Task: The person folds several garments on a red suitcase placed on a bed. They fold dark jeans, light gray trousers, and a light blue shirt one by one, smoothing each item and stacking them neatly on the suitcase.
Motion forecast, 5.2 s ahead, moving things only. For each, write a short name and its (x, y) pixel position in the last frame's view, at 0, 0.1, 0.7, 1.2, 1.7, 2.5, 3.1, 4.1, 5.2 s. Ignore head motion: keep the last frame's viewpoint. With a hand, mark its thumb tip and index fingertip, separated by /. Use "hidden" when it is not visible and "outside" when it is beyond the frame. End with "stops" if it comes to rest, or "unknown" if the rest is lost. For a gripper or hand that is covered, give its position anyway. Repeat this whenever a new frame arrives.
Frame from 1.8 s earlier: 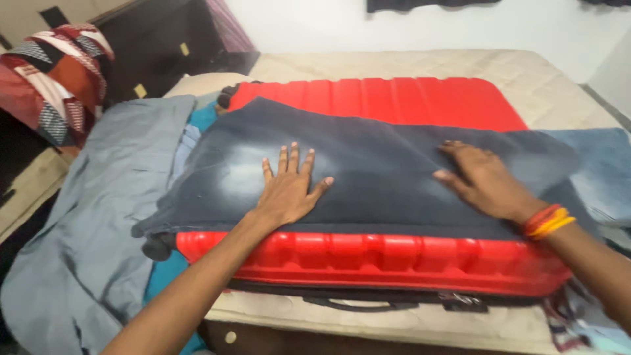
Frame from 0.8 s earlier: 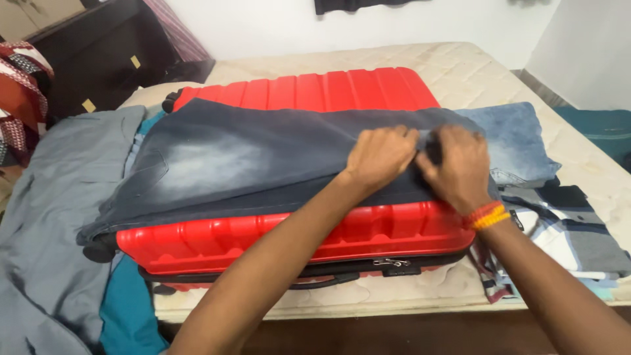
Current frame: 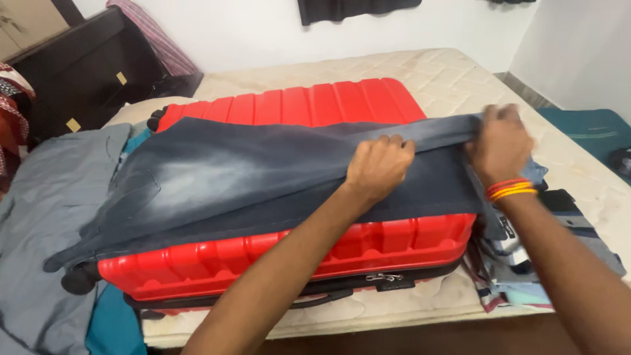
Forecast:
dark faded jeans: (281, 173) (279, 171) (290, 173) (295, 167) (298, 176) (294, 181) (284, 184) (275, 184) (267, 171)
left hand: (400, 155)/(401, 152) (400, 157)/(401, 153) (398, 180)/(399, 179) (266, 164)/(272, 156) (284, 196)/(265, 198) (303, 187)/(290, 154) (312, 195)/(299, 156) (206, 177)/(163, 163) (219, 168)/(188, 147)
right hand: (473, 144)/(489, 118) (502, 134)/(514, 127) (586, 163)/(591, 164) (580, 215)/(578, 208) (567, 209)/(565, 213) (426, 130)/(437, 129) (381, 137)/(391, 126) (312, 188)/(314, 152) (319, 182)/(312, 156)

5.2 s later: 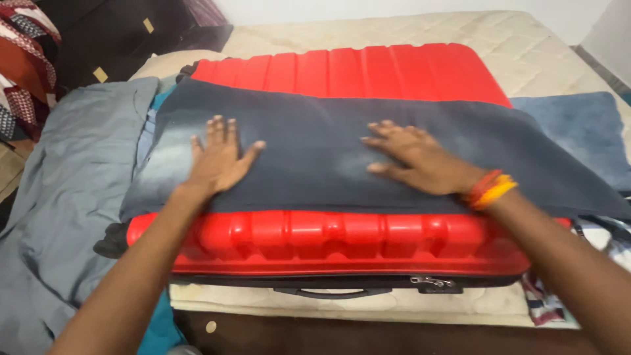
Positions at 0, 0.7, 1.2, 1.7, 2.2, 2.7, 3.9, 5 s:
dark faded jeans: (315, 153) (320, 154) (325, 159) (343, 161) (335, 158) (325, 154) (345, 161) (345, 162)
left hand: (262, 145)/(229, 119) (524, 187)/(495, 134) (539, 200)/(524, 151) (544, 202)/(533, 152) (540, 202)/(524, 148) (543, 176)/(519, 129) outside/(625, 180) (628, 116)/(556, 93)
right hand: (377, 172)/(369, 141) (557, 159)/(531, 175) (583, 160)/(569, 169) (587, 178)/(588, 183) (532, 131)/(518, 113) (556, 163)/(525, 176) outside outside/(593, 110)

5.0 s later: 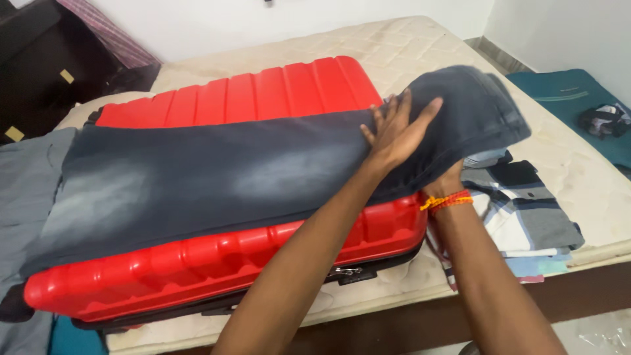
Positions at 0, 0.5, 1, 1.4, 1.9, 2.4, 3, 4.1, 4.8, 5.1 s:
dark faded jeans: (232, 177) (217, 174) (196, 179) (196, 184) (192, 184) (194, 186) (190, 186) (254, 183) (180, 185) (166, 189)
left hand: (438, 104)/(401, 90) (344, 41)/(358, 54) (219, 128)/(225, 123) (209, 143)/(199, 144) (256, 167)/(251, 138) (258, 177)/(256, 144) (261, 177)/(256, 142) (382, 150)/(368, 118) (219, 78)/(227, 78) (164, 109)/(172, 101)
right hand: (459, 121)/(430, 101) (342, 101)/(343, 56) (263, 142)/(281, 109) (262, 180)/(281, 140) (261, 185)/(270, 148) (279, 165)/(295, 127) (313, 167)/(339, 148) (449, 100)/(424, 86) (197, 140)/(186, 104) (217, 167)/(220, 126)

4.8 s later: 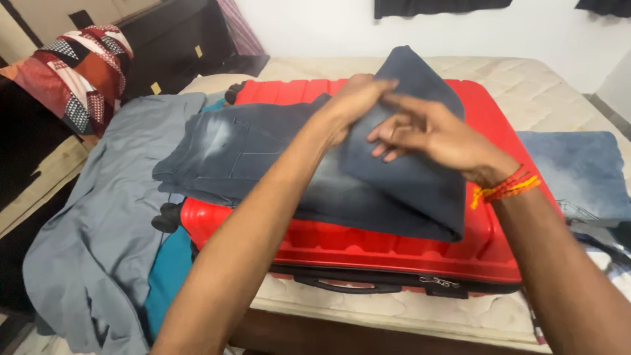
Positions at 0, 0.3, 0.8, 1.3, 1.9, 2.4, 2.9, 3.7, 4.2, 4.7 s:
dark faded jeans: (330, 163) (306, 165) (299, 169) (294, 166) (303, 172) (309, 179) (300, 175) (298, 176) (294, 176) (321, 175)
left hand: (389, 81)/(381, 83) (323, 98)/(323, 93) (296, 137)/(286, 135) (347, 169)/(338, 131) (350, 169)/(339, 131) (351, 164)/(321, 131) (317, 142)/(300, 113) (320, 145)/(309, 126) (326, 151)/(311, 126) (351, 153)/(333, 130)
right hand: (387, 126)/(374, 96) (369, 154)/(375, 121) (344, 183)/(360, 149) (345, 191)/(357, 155) (344, 117)/(351, 104) (332, 121)/(335, 107) (339, 152)/(320, 127) (368, 158)/(394, 124) (398, 176)/(417, 174) (436, 146)/(422, 143)

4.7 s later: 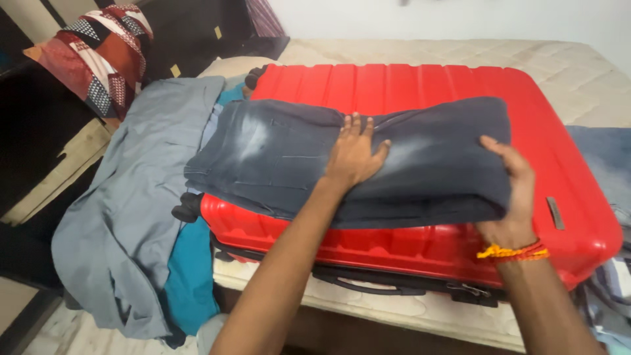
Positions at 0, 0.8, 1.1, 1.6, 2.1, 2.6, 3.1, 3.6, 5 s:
dark faded jeans: (355, 166) (307, 148) (292, 148) (294, 154) (296, 161) (298, 162) (305, 163) stops
left hand: (388, 143)/(367, 117) (368, 123)/(383, 128) (340, 142)/(355, 142) (339, 146)/(353, 145) (346, 135)/(358, 136) (261, 140)/(279, 143) (251, 118)/(252, 117) (323, 164)/(292, 138) (321, 170)/(279, 137)
right hand: (495, 140)/(478, 136) (284, 48)/(297, 38) (229, 99)/(230, 98) (240, 129)/(241, 124) (299, 136)/(318, 105) (300, 152)/(315, 114) (302, 156)/(314, 116) (309, 145)/(317, 109) (329, 121)/(343, 103)

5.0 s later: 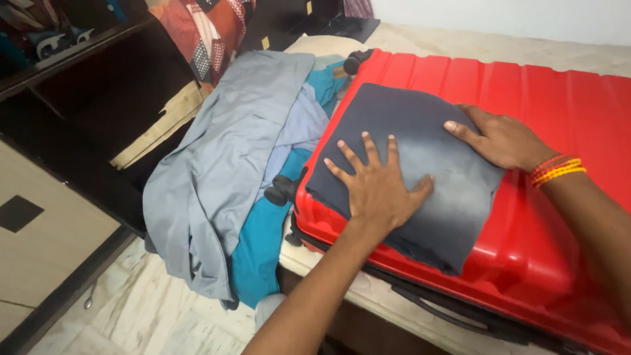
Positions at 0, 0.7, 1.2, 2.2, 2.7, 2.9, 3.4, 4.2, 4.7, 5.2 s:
dark faded jeans: (409, 170) (454, 171) (457, 176) (499, 175) (609, 196) outside outside outside outside outside
left hand: (432, 180)/(387, 135) (448, 168)/(447, 128) (460, 193)/(431, 145) (512, 262)/(528, 197) outside outside outside outside outside outside
right hand: (447, 126)/(461, 107) (542, 172)/(556, 169) (491, 195)/(514, 144) (581, 176)/(571, 185) outside outside outside outside outside outside

